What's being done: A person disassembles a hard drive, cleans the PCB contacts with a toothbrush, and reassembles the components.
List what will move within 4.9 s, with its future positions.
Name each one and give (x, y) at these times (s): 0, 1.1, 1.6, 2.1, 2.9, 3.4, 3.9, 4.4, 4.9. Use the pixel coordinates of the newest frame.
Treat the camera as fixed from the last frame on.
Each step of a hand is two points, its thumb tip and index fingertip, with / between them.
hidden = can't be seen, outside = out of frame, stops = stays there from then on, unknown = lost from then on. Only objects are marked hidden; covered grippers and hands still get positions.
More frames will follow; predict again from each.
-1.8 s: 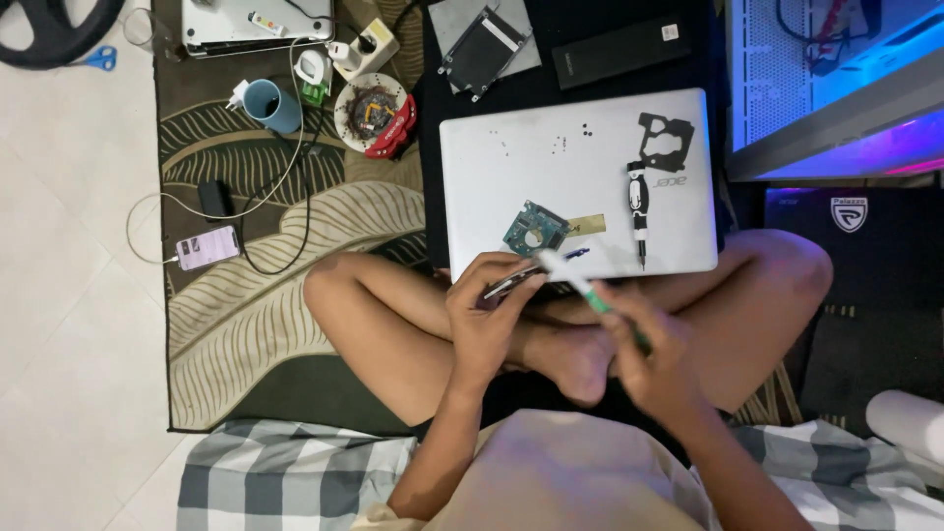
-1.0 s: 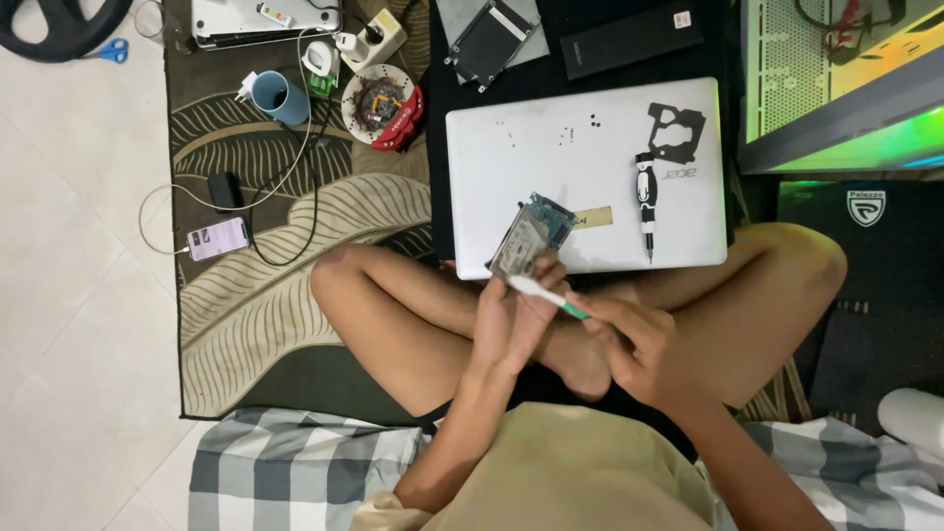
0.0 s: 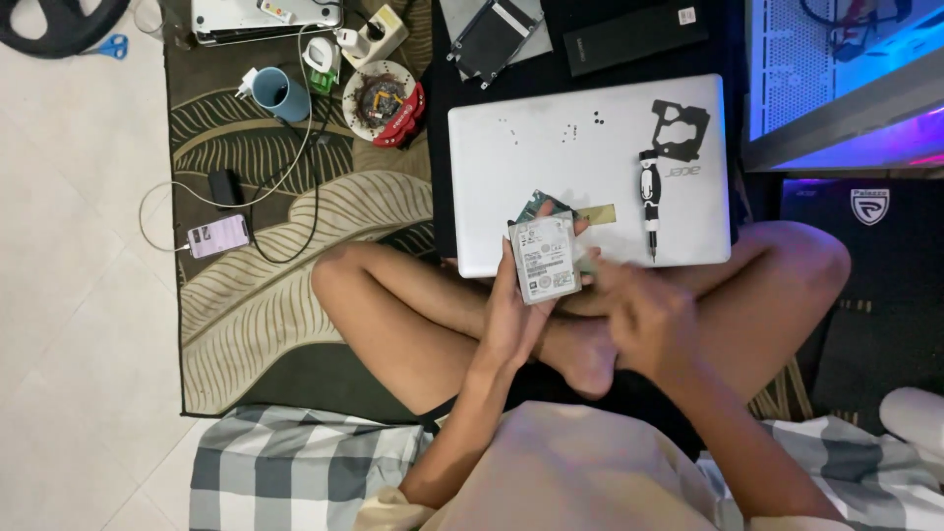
2.5-inch hard drive: (544, 258) (546, 255) (527, 252) (487, 268) (458, 297) (459, 296) (458, 293) (492, 304) (545, 309)
green and white toothbrush: (588, 265) (586, 283) (588, 268) (667, 246) (646, 24) (655, 25) (664, 26) hidden hidden
black cut-out insulating pad: (680, 130) (680, 130) (680, 130) (680, 130) (680, 130) (680, 130) (703, 126) (728, 173) (615, 256)
left hand: (505, 240)/(546, 205) (477, 233)/(533, 200) (459, 227)/(510, 198) (483, 257)/(476, 235) (452, 285)/(443, 279) (450, 285)/(450, 272) (447, 278)/(447, 276) (476, 312)/(472, 289) (514, 316)/(513, 310)
right hand: (607, 292)/(595, 269) (604, 319)/(579, 288) (600, 300)/(585, 277) (683, 267)/(678, 240) (662, 14)/(665, 19) unknown

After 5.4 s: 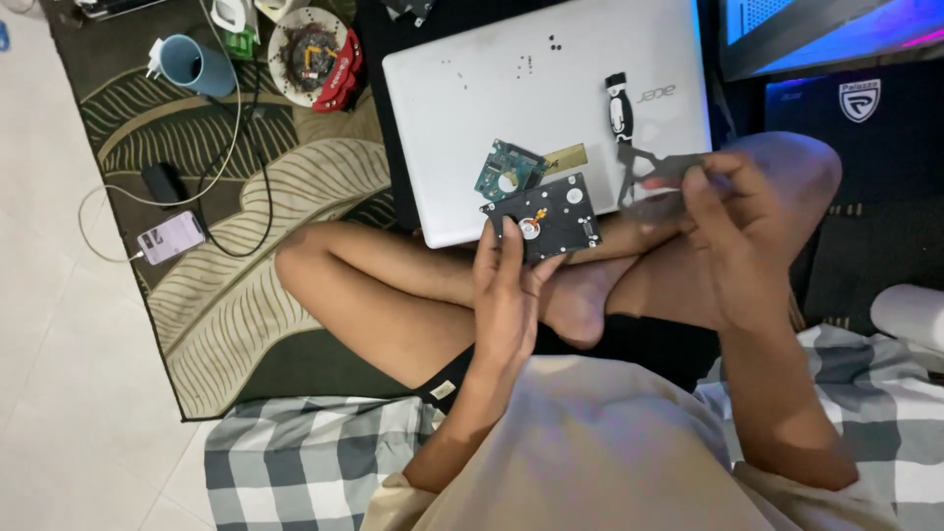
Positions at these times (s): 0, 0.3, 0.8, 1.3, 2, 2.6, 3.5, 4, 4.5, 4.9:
2.5-inch hard drive: (546, 220) (551, 215) (555, 228) (552, 222) (547, 218) (559, 210) (566, 210) (569, 223) (568, 232) (568, 233)
black cut-out insulating pad: (661, 177) (646, 189) (643, 197) (559, 234) (558, 247) (575, 277) (577, 214) (581, 228) (579, 238) (580, 240)
left hand: (508, 225)/(518, 198) (544, 243)/(521, 234) (506, 232)/(535, 179) (477, 234)/(537, 177) (482, 234)/(555, 176) (495, 233)/(537, 186) (586, 253)/(518, 190) (570, 254)/(532, 189) (550, 249)/(532, 189) (550, 248)/(536, 189)
right hand: (692, 180)/(693, 170) (679, 184)/(680, 169) (676, 201)/(676, 188) (564, 257)/(553, 254) (561, 272)/(558, 268) (605, 267)/(596, 265) (604, 222)/(608, 226) (614, 211)/(616, 192) (607, 233)/(609, 209) (607, 235)/(606, 209)

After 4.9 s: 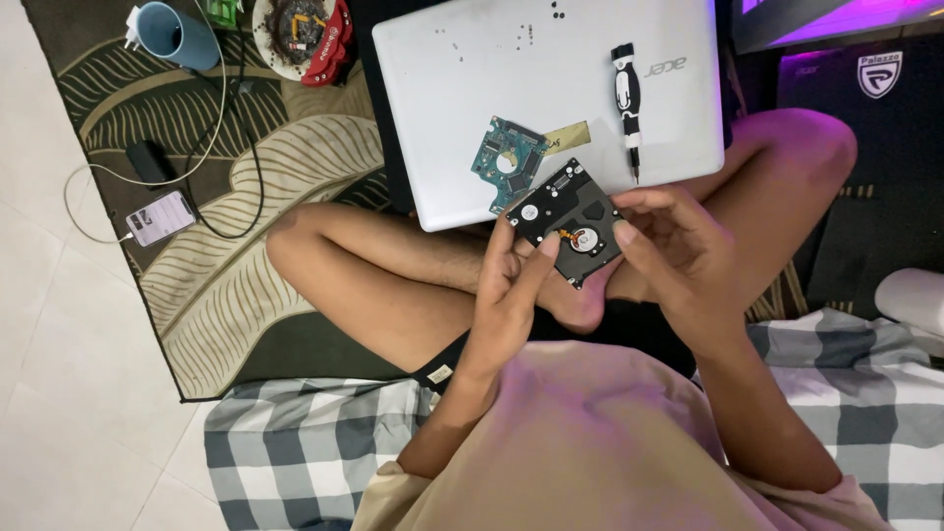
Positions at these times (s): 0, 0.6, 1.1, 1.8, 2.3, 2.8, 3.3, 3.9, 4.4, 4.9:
2.5-inch hard drive: (571, 223) (568, 222) (569, 219) (468, 247) (440, 249) (491, 242) (541, 253) (547, 247) (536, 249) (539, 247)
black cut-out insulating pad: (583, 229) (580, 229) (580, 227) (477, 253) (449, 254) (498, 249) (530, 274) hidden hidden hidden
teal circuit board: (507, 161) (507, 161) (507, 161) (507, 161) (502, 161) (585, 164) (573, 260) (546, 258) (539, 257) (539, 256)
left hand: (552, 238)/(537, 175) (573, 262)/(534, 180) (569, 261)/(531, 180) (454, 258)/(430, 214) (421, 262)/(406, 214) (457, 255)/(470, 216) (473, 241)/(525, 199) (497, 249)/(523, 202) (514, 259)/(523, 197) (513, 255)/(510, 189)
right hand: (612, 225)/(611, 197) (635, 217)/(615, 203) (629, 228)/(612, 202) (581, 198)/(584, 158) (499, 198)/(528, 131) (638, 167)/(641, 147) (626, 309)/(627, 287) (598, 299)/(591, 298) (591, 301)/(584, 296) (608, 309)/(567, 287)

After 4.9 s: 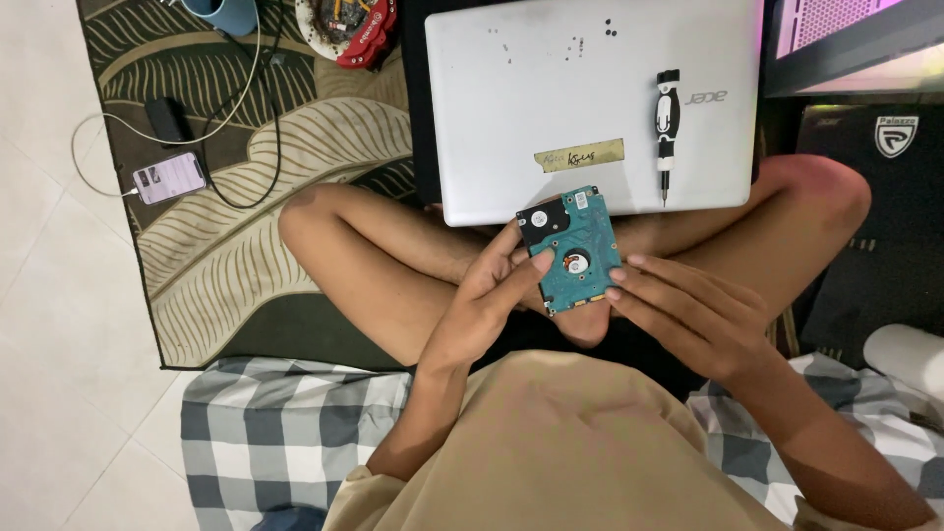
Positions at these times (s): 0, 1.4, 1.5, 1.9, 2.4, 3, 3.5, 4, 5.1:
2.5-inch hard drive: (571, 251) (573, 228) (572, 228) (576, 227) (579, 230) (579, 229) (578, 226) (575, 226) (577, 251)
teal circuit board: (577, 258) (582, 239) (581, 237) (591, 238) (615, 246) (628, 269) (591, 235) (585, 236) (581, 263)
left hand: (545, 255)/(549, 191) (552, 243)/(542, 177) (546, 241)/(537, 178) (527, 241)/(532, 190) (528, 252)/(539, 195) (499, 245)/(531, 192) (511, 241)/(534, 189) (556, 246)/(538, 183) (560, 254)/(562, 195)
right hand: (640, 317)/(600, 291) (608, 261)/(637, 243) (610, 257)/(641, 240) (635, 257)/(648, 247) (656, 293)/(650, 290) (668, 265)/(679, 264) (642, 248)/(651, 239) (624, 246)/(643, 249) (625, 236)/(620, 213)

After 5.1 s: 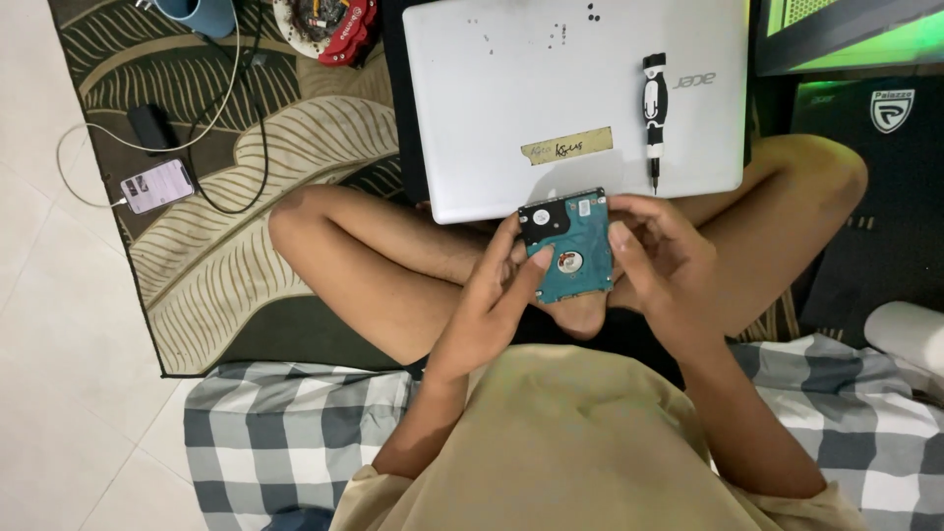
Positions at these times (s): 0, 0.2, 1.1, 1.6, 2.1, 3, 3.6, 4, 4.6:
2.5-inch hard drive: (566, 246) (565, 249) (583, 235) (567, 199) (560, 198) (518, 145) stops
teal circuit board: (571, 258) (570, 261) (583, 247) (570, 211) (563, 207) (521, 153) stops
black and white screwdriver: (653, 114) (653, 114) (653, 114) (653, 114) (653, 114) (653, 114) (674, 103) (781, 199) (787, 212)
left hand: (548, 250)/(548, 189) (548, 251)/(548, 185) (572, 252)/(565, 186) (551, 216)/(545, 163) (543, 217)/(542, 188) (458, 242)/(472, 230) (487, 212)/(493, 211) (547, 50)/(540, 31) (559, 44)/(551, 41)
right hand: (614, 229)/(609, 205) (608, 227)/(610, 214) (621, 208)/(617, 202) (609, 218)/(604, 212) (597, 215)/(579, 203) (554, 165)/(558, 139) (658, 124)/(719, 53) (761, 196)/(848, 137) (777, 217)/(867, 151)

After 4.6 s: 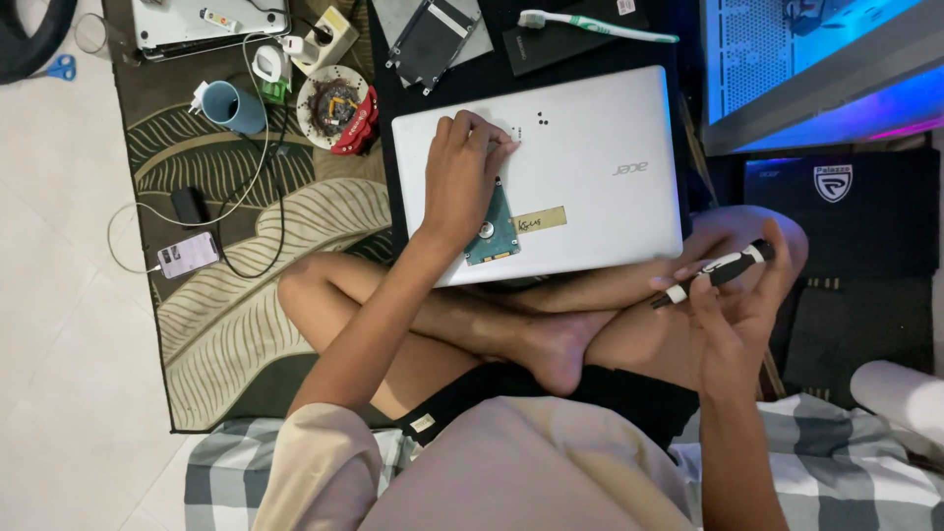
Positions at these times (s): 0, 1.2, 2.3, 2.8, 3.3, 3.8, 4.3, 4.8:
black and white screwdriver: (711, 276) (638, 349) (617, 344) (604, 273) (599, 266) (592, 287) (593, 232) (517, 160)
tiny screw: hidden (543, 298) (533, 293) (518, 261) (512, 262) (516, 265) (507, 230) (486, 178)
left hand: (509, 145)/(503, 143) (525, 291)/(535, 251) (526, 292)/(516, 256) (507, 266)/(509, 238) (510, 264)/(500, 235) (513, 265)/(498, 237) (466, 238)/(460, 223) (490, 210)/(465, 177)
right hand: (697, 281)/(767, 225) (705, 349)/(588, 310) (704, 379)/(574, 319) (582, 267)/(678, 270) (572, 271)/(686, 252) (573, 281)/(653, 302) (571, 233)/(654, 222) (512, 169)/(542, 127)

